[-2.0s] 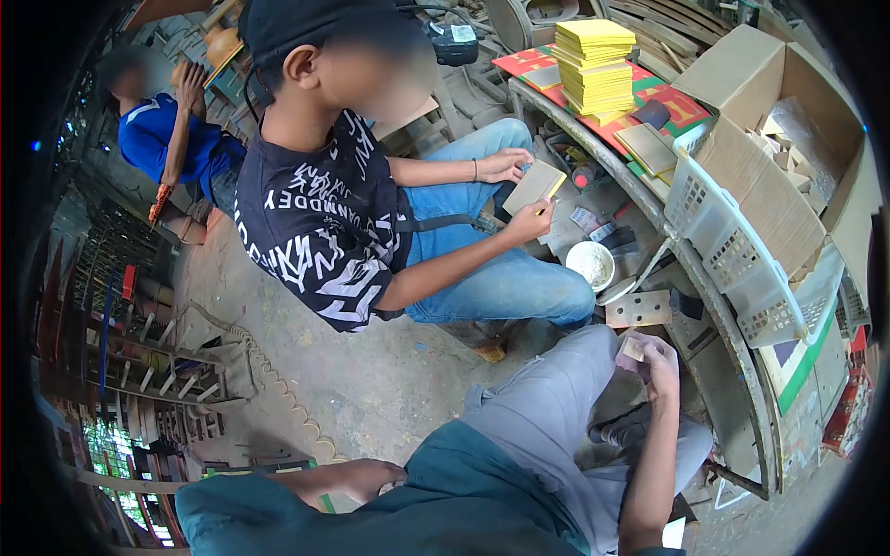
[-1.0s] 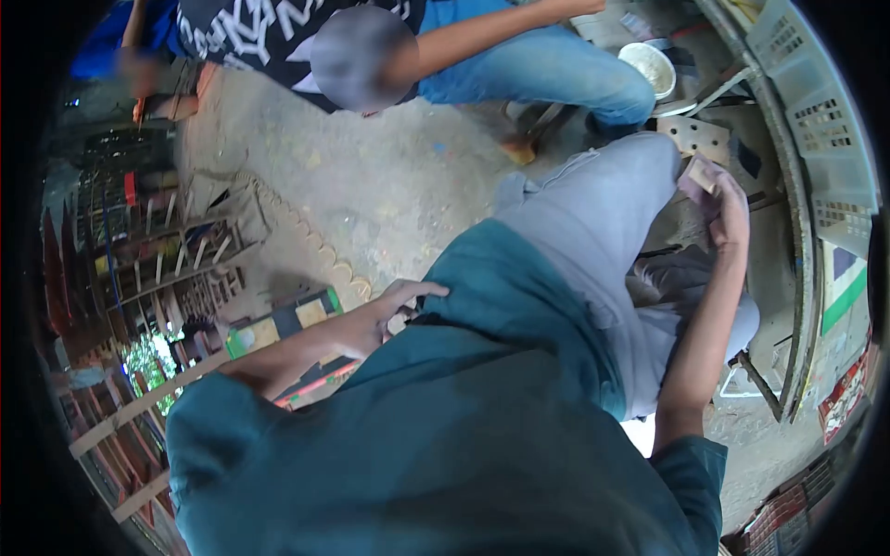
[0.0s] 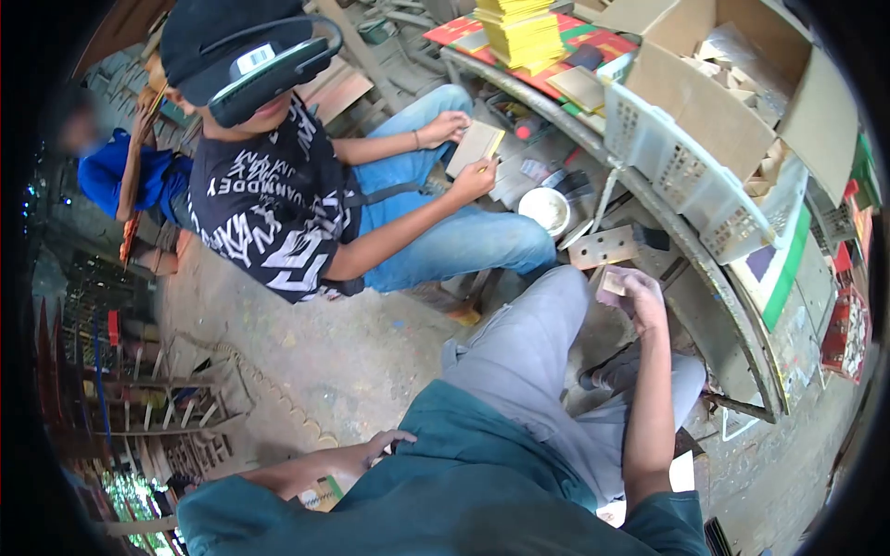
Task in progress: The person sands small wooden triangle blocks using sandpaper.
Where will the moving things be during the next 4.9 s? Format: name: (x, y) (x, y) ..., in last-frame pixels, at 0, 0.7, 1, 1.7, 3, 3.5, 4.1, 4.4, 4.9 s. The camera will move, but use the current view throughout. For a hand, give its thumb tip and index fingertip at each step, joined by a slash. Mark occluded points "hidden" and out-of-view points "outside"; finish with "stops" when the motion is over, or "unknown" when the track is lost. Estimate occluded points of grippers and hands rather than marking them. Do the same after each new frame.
small wooden triangle block: (613, 284) (615, 281) (611, 281) (608, 281) (599, 288) (601, 283) (632, 251) (635, 245) (629, 239)
folded purple-brown sandpaper: (609, 292) (612, 290) (608, 290) (606, 289) (597, 296) (597, 289) (650, 253) (642, 246) (639, 245)
left hand: (395, 491)/(416, 437) (411, 447)/(412, 427) (416, 434)/(417, 415) (413, 425)/(416, 406) (413, 456)/(414, 439) (399, 440)/(422, 420) (641, 251)/(634, 242) (641, 252)/(640, 245) (635, 247)/(628, 237)
right hand: (624, 278)/(612, 271) (625, 282)/(613, 273) (620, 277)/(609, 269) (616, 277)/(607, 271) (609, 278)/(598, 273) (608, 277)/(600, 271) (642, 253)/(650, 247) (633, 251)/(642, 227) (629, 260)/(634, 233)

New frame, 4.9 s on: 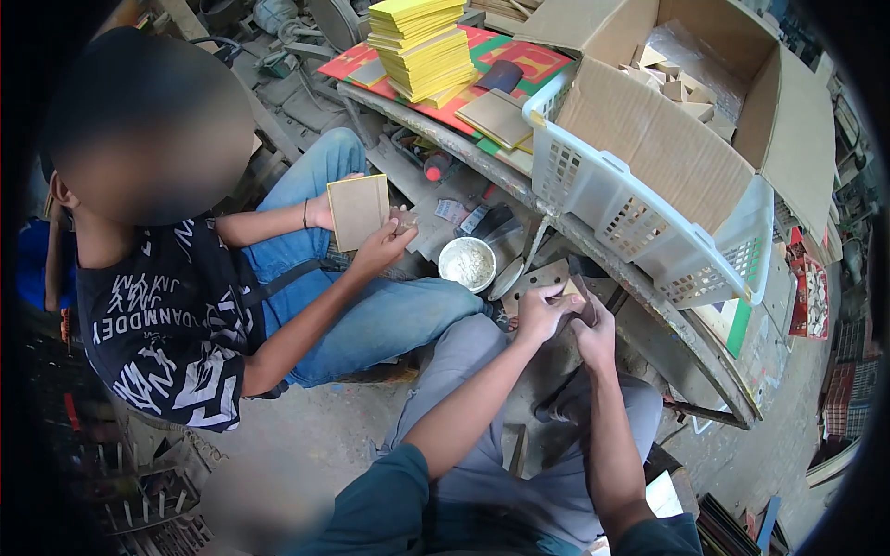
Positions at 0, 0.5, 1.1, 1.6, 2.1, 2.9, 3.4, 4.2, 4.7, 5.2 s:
small wooden triangle block: (570, 291) (579, 297) (565, 281) (570, 282) (569, 283) (566, 293) (576, 290) (567, 287) (578, 303) (580, 315)
left hand: (578, 301)/(568, 287) (587, 311)/(581, 282) (578, 296)/(564, 264) (582, 296)/(572, 266) (579, 293)/(562, 259) (583, 301)/(564, 290) (585, 301)/(585, 284) (573, 296)/(567, 280) (579, 305)/(577, 288) (580, 320)/(581, 309)
right hand: (574, 320)/(576, 287) (627, 291)/(583, 277) (626, 295)/(580, 280) (621, 291)/(581, 277) (621, 290)/(585, 276) (590, 297)/(583, 286) (595, 295)/(585, 283) (610, 293)/(575, 298) stops

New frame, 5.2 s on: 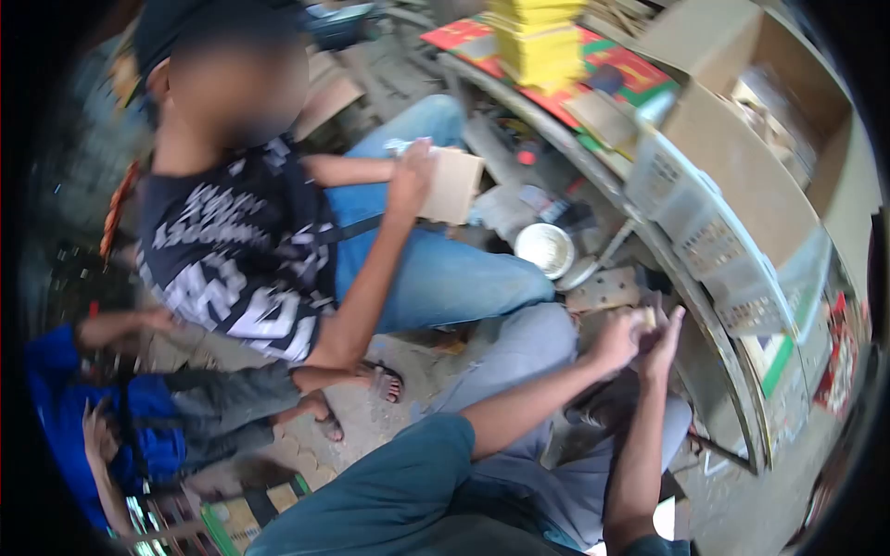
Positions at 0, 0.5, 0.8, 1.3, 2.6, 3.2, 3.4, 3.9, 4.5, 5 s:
small wooden triangle block: (644, 320) (605, 304) (605, 304) (611, 313) (615, 304) (630, 306) (631, 304) (638, 306) (629, 292) (634, 319)
folded purple-brown sandpaper: (654, 322) (620, 288) (618, 294) (624, 296) (631, 312) (646, 315) (648, 314) hidden hidden (645, 313)
left hand: (643, 324)/(646, 315) (604, 314)/(606, 315) (607, 315)/(607, 315) (613, 318)/(611, 314) (617, 311)/(616, 299) (631, 315)/(631, 298) (635, 309)/(635, 290) (639, 318)/(640, 301) (631, 305)/(635, 293) (637, 322)/(638, 304)
right hand: (677, 309)/(646, 309) (629, 289)/(610, 277) (627, 292)/(613, 277) (633, 289)/(614, 275) (645, 303)/(621, 303) (660, 306)/(635, 307) (664, 303)/(638, 308) (658, 311)/(647, 308) (647, 311)/(650, 296) (658, 306)/(635, 302)

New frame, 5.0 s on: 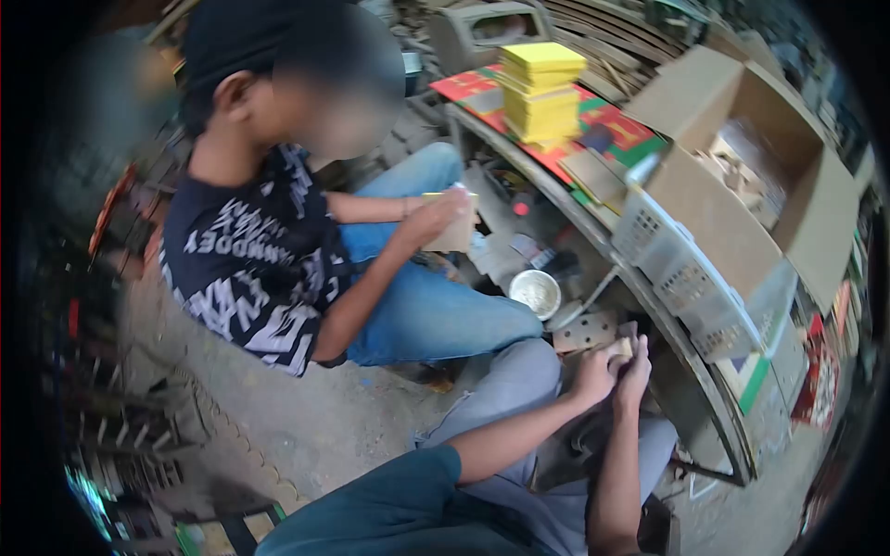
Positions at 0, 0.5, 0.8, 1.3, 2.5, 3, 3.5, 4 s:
small wooden triangle block: (620, 350) (614, 346) (603, 361) (560, 426) (557, 427) (561, 434) (551, 459) (532, 447)
folded purple-brown sandpaper: (630, 345) (625, 356) (614, 369) (572, 443) (573, 432) (582, 432) (590, 449) (553, 460)
left hand: (623, 353)/(624, 338) (616, 353)/(613, 338) (606, 370)/(605, 352) (564, 436)/(568, 417) (559, 433)/(567, 421) (556, 434)/(564, 426) (554, 472)/(559, 452) (544, 460)/(543, 445)
right hand: (642, 338)/(622, 336) (635, 352)/(614, 350) (626, 368)/(607, 360) (570, 448)/(564, 433) (565, 458)/(572, 431) (574, 447)/(585, 423) (580, 466)/(603, 434) (552, 480)/(556, 447)

